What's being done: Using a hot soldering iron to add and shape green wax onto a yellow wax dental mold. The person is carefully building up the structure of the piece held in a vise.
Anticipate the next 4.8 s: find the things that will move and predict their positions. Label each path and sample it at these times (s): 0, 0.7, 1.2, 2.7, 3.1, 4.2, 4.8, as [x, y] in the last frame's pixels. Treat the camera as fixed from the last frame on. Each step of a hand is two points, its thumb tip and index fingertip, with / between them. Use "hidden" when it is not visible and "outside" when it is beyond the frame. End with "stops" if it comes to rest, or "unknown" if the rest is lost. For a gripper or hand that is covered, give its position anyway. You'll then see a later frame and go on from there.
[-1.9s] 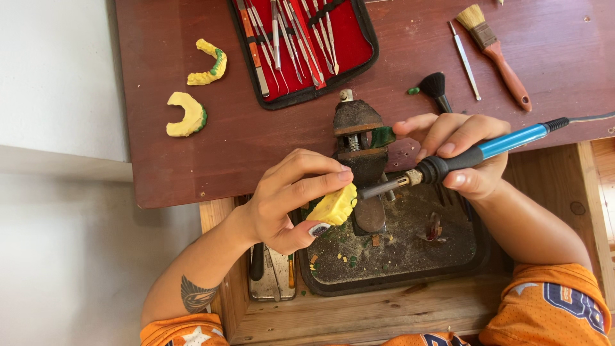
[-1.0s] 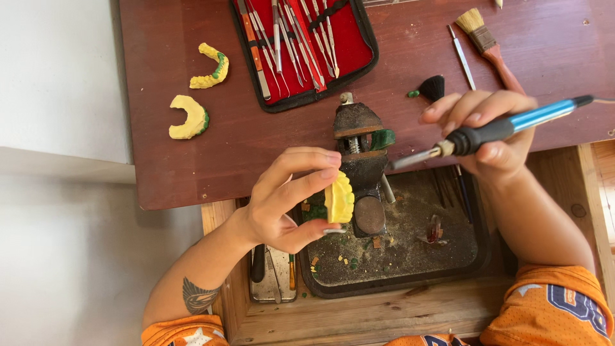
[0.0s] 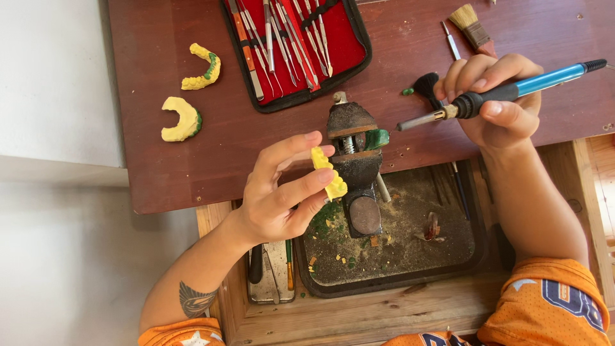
yellow dental mold: [329, 175] [321, 175] [325, 177] [329, 180] [330, 183] [335, 193] [336, 198]
blue soldering iron: [499, 95] [496, 95] [495, 94] [498, 95] [497, 96] [467, 160] [464, 160]
left hand: [326, 188]/[329, 176] [321, 181]/[321, 177] [323, 183]/[323, 173] [327, 188]/[322, 169] [330, 195]/[320, 170] [334, 210]/[329, 173] [332, 223]/[332, 175]
right hand: [487, 108]/[480, 91] [485, 108]/[478, 93] [484, 107]/[477, 92] [486, 106]/[479, 92] [485, 106]/[478, 92] [454, 181]/[453, 154] [453, 181]/[451, 155]

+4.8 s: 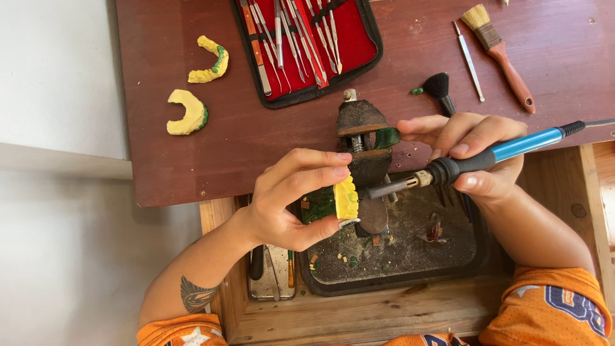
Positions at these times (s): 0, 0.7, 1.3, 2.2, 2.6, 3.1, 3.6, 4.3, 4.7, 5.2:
left hand: [340, 222]/[342, 173] [339, 222]/[341, 173] [330, 227]/[348, 175] [325, 221]/[352, 169] stops

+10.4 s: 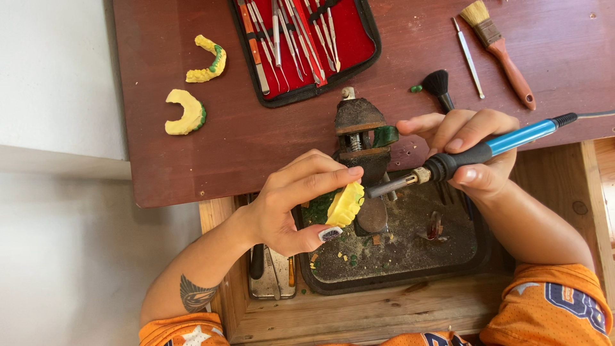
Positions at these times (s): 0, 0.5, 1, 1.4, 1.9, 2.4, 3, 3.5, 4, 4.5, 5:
yellow dental mold: [346, 204] [347, 205] [346, 205] [347, 205] [347, 206] [343, 203] [338, 181] [336, 169] stops
blue soldering iron: [472, 156] [473, 155] [473, 155] [472, 155] [472, 154] [505, 102] [507, 94] stops
left hand: [330, 223]/[354, 174] [330, 225]/[355, 175] [331, 224]/[356, 175] [333, 223]/[355, 175] [332, 224]/[357, 175] [340, 217]/[335, 181] [334, 192]/[334, 170] [335, 183]/[333, 164] [336, 181]/[334, 156] [336, 182]/[333, 164] [337, 184]/[334, 164]
right hand: [461, 176]/[457, 152] [461, 175]/[456, 152] [461, 175]/[456, 152] [462, 174]/[457, 151] [462, 173]/[456, 150] [501, 114]/[495, 93] [500, 103]/[495, 87] stops

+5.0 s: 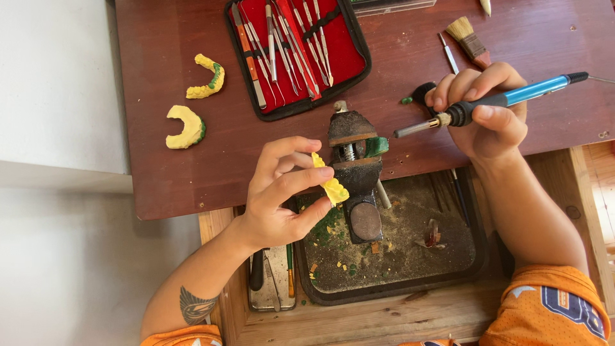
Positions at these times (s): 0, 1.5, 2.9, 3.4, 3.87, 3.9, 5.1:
yellow dental mold: [331, 182] [331, 184] [334, 196] stops
blue soldering iron: [490, 104] [490, 104] [463, 166] stops
left hand: [332, 194]/[327, 174] [333, 194]/[327, 176] [333, 195]/[328, 195] stops
right hand: [480, 112]/[476, 100] [480, 111]/[476, 100] [448, 183]/[448, 162] stops

